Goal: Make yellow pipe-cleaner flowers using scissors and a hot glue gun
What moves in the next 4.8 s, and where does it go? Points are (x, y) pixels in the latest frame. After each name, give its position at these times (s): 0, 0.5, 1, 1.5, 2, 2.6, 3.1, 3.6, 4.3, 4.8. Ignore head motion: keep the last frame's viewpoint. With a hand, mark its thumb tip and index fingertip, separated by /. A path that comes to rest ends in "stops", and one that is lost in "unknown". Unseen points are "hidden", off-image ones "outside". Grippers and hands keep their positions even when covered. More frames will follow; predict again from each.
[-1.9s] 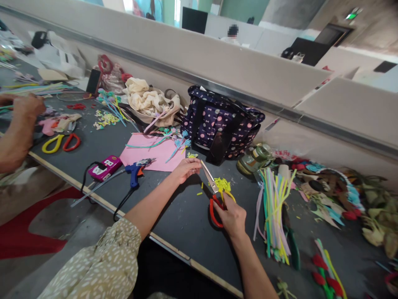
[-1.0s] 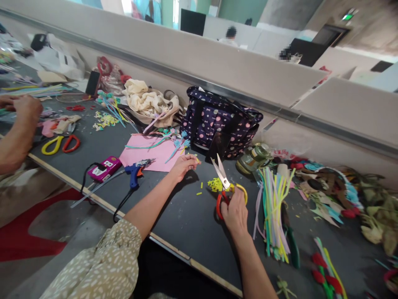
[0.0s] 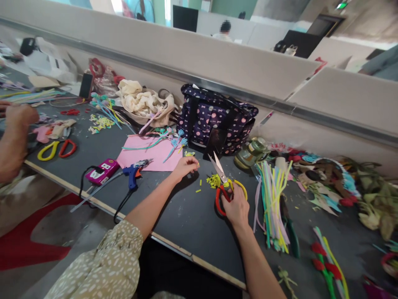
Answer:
scissors with red and yellow handles: (225, 181) (226, 182) (226, 181) (226, 181) (224, 181) (217, 185) (221, 182) (230, 181) (229, 180) (221, 184)
short yellow pipe-cleaner piece: (198, 170) (202, 181) (202, 182) (203, 180) (201, 163) (198, 160) (202, 164) hidden hidden hidden
short yellow pipe-cleaner piece: hidden hidden hidden hidden hidden hidden hidden hidden (214, 179) (202, 162)
left hand: (199, 167)/(198, 166) (200, 180)/(201, 180) (200, 182)/(202, 185) (199, 183)/(202, 182) (202, 166)/(200, 163) (198, 161)/(196, 159) (202, 168)/(202, 166) (220, 204)/(226, 204) (216, 183)/(216, 185) (202, 162)/(201, 161)
right hand: (225, 194)/(230, 182) (226, 194)/(231, 183) (225, 194)/(230, 182) (225, 194)/(230, 182) (223, 195)/(228, 183) (219, 197)/(223, 186) (221, 194)/(225, 190) (227, 190)/(231, 184) (226, 193)/(231, 185) (220, 195)/(224, 187)

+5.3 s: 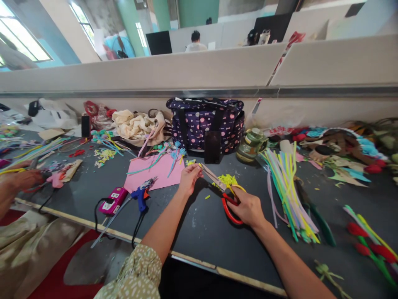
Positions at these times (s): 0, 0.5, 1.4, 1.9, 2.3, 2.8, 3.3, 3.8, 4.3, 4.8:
right hand: (230, 200)/(229, 190) (230, 199)/(229, 191) (230, 199)/(229, 191) (230, 199)/(229, 189) (231, 198)/(229, 189) (232, 198)/(229, 189) (234, 197)/(232, 189) (234, 194)/(236, 183) (231, 198)/(231, 186) (231, 197)/(231, 186)

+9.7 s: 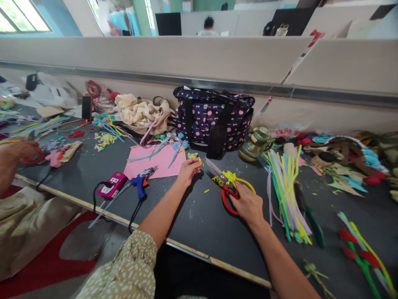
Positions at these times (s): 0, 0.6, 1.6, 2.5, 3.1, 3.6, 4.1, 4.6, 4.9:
short yellow pipe-cleaner piece: (200, 160) (202, 162) (203, 162) (212, 174) (199, 158) (197, 158) (195, 156) hidden hidden
left hand: (203, 163)/(200, 161) (204, 166)/(202, 165) (206, 167)/(203, 166) (212, 175)/(213, 173) (200, 165)/(209, 161) (192, 165)/(201, 159) (194, 162)/(197, 158) (208, 192)/(206, 188) (209, 190)/(207, 191)

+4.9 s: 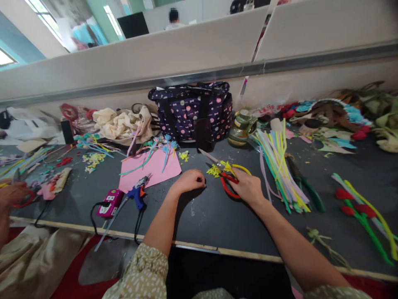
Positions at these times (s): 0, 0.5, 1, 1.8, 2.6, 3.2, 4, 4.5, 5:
scissors with red and yellow handles: (223, 169) (227, 167) (229, 164) (223, 172) (216, 175) (216, 175) (217, 174) (219, 171) (216, 174)
short yellow pipe-cleaner piece: (205, 185) (204, 186) (199, 168) (191, 158) stops
left hand: (205, 186)/(204, 187) (204, 186)/(202, 184) (201, 168)/(198, 168) (193, 160)/(191, 157) stops
right hand: (230, 178)/(229, 170) (232, 176)/(232, 168) (231, 175)/(231, 169) (223, 186)/(221, 183) (222, 186)/(223, 181) (223, 185)/(223, 178) (223, 184)/(225, 182) (229, 183)/(226, 172) (224, 183)/(224, 174)

